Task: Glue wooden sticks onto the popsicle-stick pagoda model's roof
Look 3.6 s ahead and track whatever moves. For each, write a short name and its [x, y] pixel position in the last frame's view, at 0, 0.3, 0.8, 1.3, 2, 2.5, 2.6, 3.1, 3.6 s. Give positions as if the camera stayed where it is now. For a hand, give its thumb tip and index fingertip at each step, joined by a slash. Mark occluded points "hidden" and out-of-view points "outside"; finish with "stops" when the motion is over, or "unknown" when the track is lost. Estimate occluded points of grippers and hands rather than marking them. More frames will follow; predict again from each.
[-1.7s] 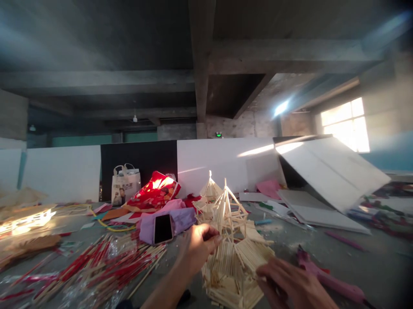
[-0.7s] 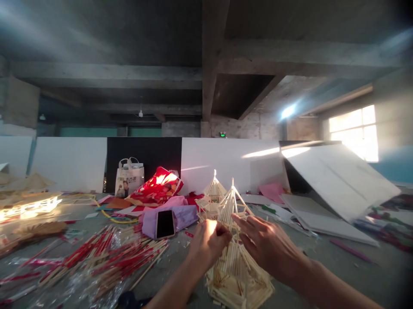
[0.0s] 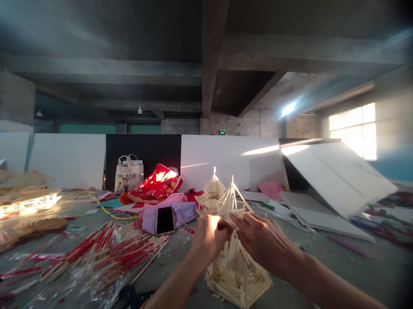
left hand: [229, 229]/[229, 238] [225, 229]/[230, 240] [231, 230]/[232, 241] [230, 233]/[231, 241] [228, 232]/[230, 238] [230, 233]/[232, 240] [230, 231]/[231, 240] [232, 227]/[237, 235] [231, 225]/[238, 229]
right hand: [241, 229]/[230, 218] [241, 230]/[231, 221] [241, 230]/[234, 225] [241, 230]/[235, 227] [241, 226]/[233, 221] [241, 226]/[234, 222] [241, 225]/[234, 221] [242, 225]/[236, 224] [242, 227]/[233, 220]

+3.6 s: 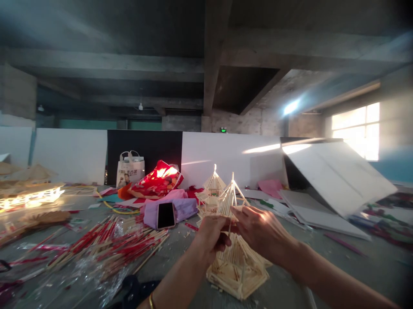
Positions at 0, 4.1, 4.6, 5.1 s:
dark blue cutting pliers: [136, 290] hidden hidden [165, 280]

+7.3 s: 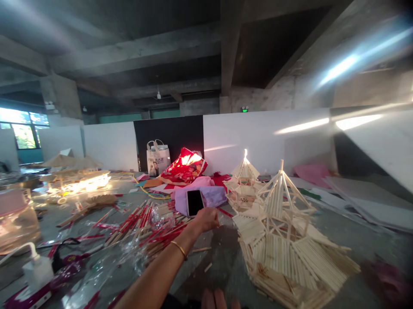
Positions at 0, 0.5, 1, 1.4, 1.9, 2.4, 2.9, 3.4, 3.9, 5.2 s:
short wooden stick: hidden [214, 239] [280, 216] [296, 213] [304, 225] [315, 241] hidden hidden hidden hidden
left hand: [218, 222]/[218, 223] [217, 243]/[215, 242] [288, 224]/[276, 221] [305, 222]/[294, 221] [313, 234]/[310, 236] [328, 256]/[318, 261] [284, 210]/[278, 218] [295, 210]/[289, 217] [290, 207]/[286, 212] [290, 202]/[286, 205]

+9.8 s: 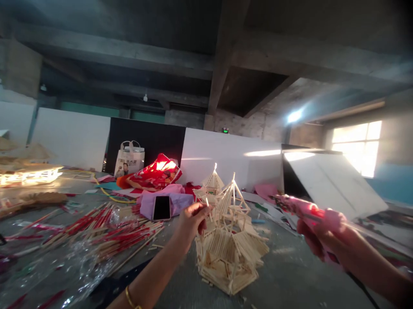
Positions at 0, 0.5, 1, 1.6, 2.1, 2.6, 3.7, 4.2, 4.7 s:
pink hot glue gun: [315, 215] [287, 208] [264, 202] [262, 201] [259, 200] [259, 200] [261, 207] hidden hidden
short wooden stick: [207, 203] [195, 205] [191, 205] [191, 204] [191, 204] [190, 203] [190, 203] [198, 200] [229, 197]
left hand: [211, 207]/[210, 215] [197, 210]/[198, 216] [195, 209]/[197, 216] [195, 208]/[196, 213] [193, 208]/[196, 212] [194, 206]/[196, 212] [194, 207]/[195, 211] [201, 203]/[199, 208] [229, 202]/[226, 205]

